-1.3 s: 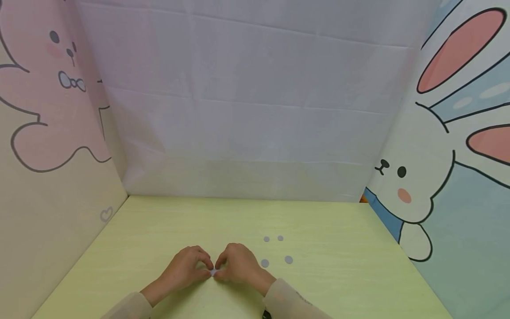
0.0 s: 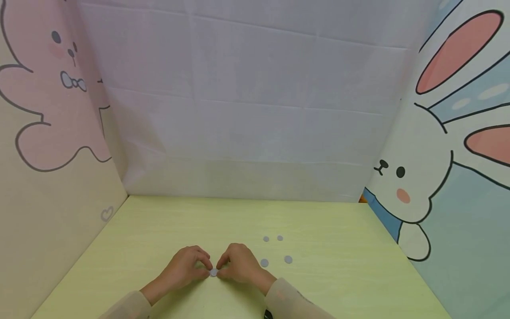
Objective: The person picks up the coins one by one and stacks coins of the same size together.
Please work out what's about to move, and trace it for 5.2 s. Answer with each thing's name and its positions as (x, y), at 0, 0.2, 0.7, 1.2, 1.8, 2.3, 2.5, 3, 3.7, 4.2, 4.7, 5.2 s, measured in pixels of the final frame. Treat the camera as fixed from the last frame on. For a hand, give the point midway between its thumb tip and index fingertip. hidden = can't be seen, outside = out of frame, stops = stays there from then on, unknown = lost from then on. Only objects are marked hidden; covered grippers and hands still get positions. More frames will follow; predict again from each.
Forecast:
right hand: (215, 273) (215, 273) (215, 273) (215, 273) (214, 273) (215, 273) (215, 273) (223, 271) (248, 258) (256, 256) (263, 257) (267, 258)

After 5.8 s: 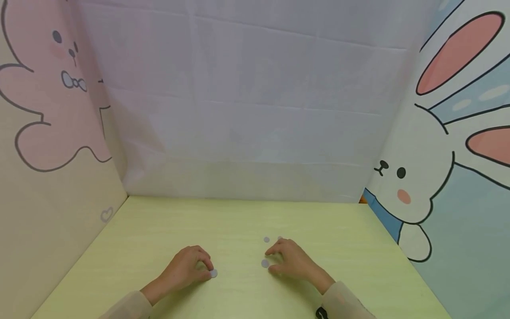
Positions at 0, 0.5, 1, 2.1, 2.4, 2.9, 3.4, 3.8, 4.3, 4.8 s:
large silver coin: (265, 263) (265, 263) (265, 263) (264, 264) (263, 264) (261, 265) (260, 266) (256, 268) (254, 269) (252, 272)
right hand: (267, 263) (266, 264) (266, 264) (263, 266) (261, 266) (260, 267) (258, 268) (256, 269) (253, 270) (252, 274)

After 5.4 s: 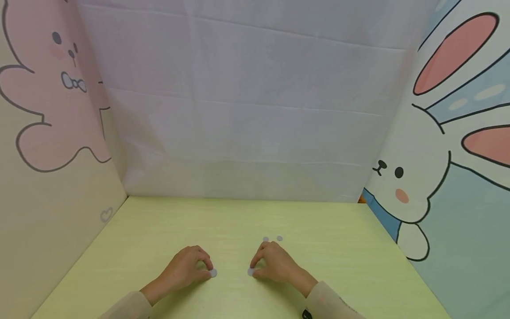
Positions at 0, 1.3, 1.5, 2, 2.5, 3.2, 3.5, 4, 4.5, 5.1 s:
left hand: (211, 275) (212, 274) (213, 271) (222, 269) (233, 269) (243, 274) (244, 274) stops

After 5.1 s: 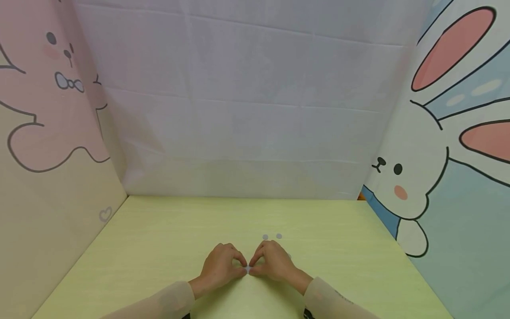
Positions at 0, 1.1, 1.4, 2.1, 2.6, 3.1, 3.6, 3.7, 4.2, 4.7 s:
right hand: (248, 271) (275, 249) (286, 244) (288, 254) (289, 259) (288, 257) stops

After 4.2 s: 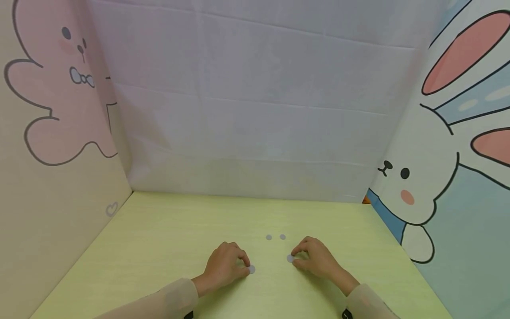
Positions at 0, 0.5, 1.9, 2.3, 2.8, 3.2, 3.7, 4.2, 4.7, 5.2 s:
large silver coin: (290, 259) (290, 258) (289, 259) (290, 259) (288, 260) (285, 261) (280, 262) (275, 262) (270, 264) (265, 265)
right hand: (291, 260) (290, 259) (290, 260) (291, 260) (288, 261) (284, 261) (280, 263) (275, 263) (270, 264) (266, 266)

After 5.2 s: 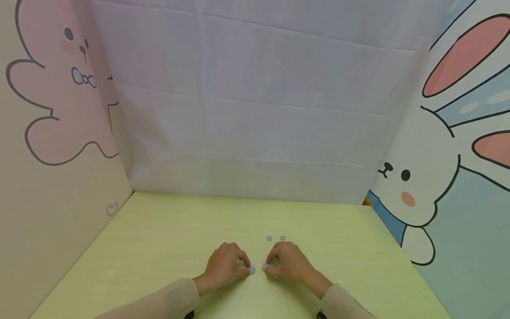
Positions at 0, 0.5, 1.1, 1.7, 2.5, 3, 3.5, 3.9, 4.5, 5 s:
large silver coin: (265, 267) (263, 267) (261, 267) (258, 268) (257, 269) (254, 269) stops
right hand: (266, 267) (263, 267) (261, 268) (260, 269) (258, 270) (256, 270) stops

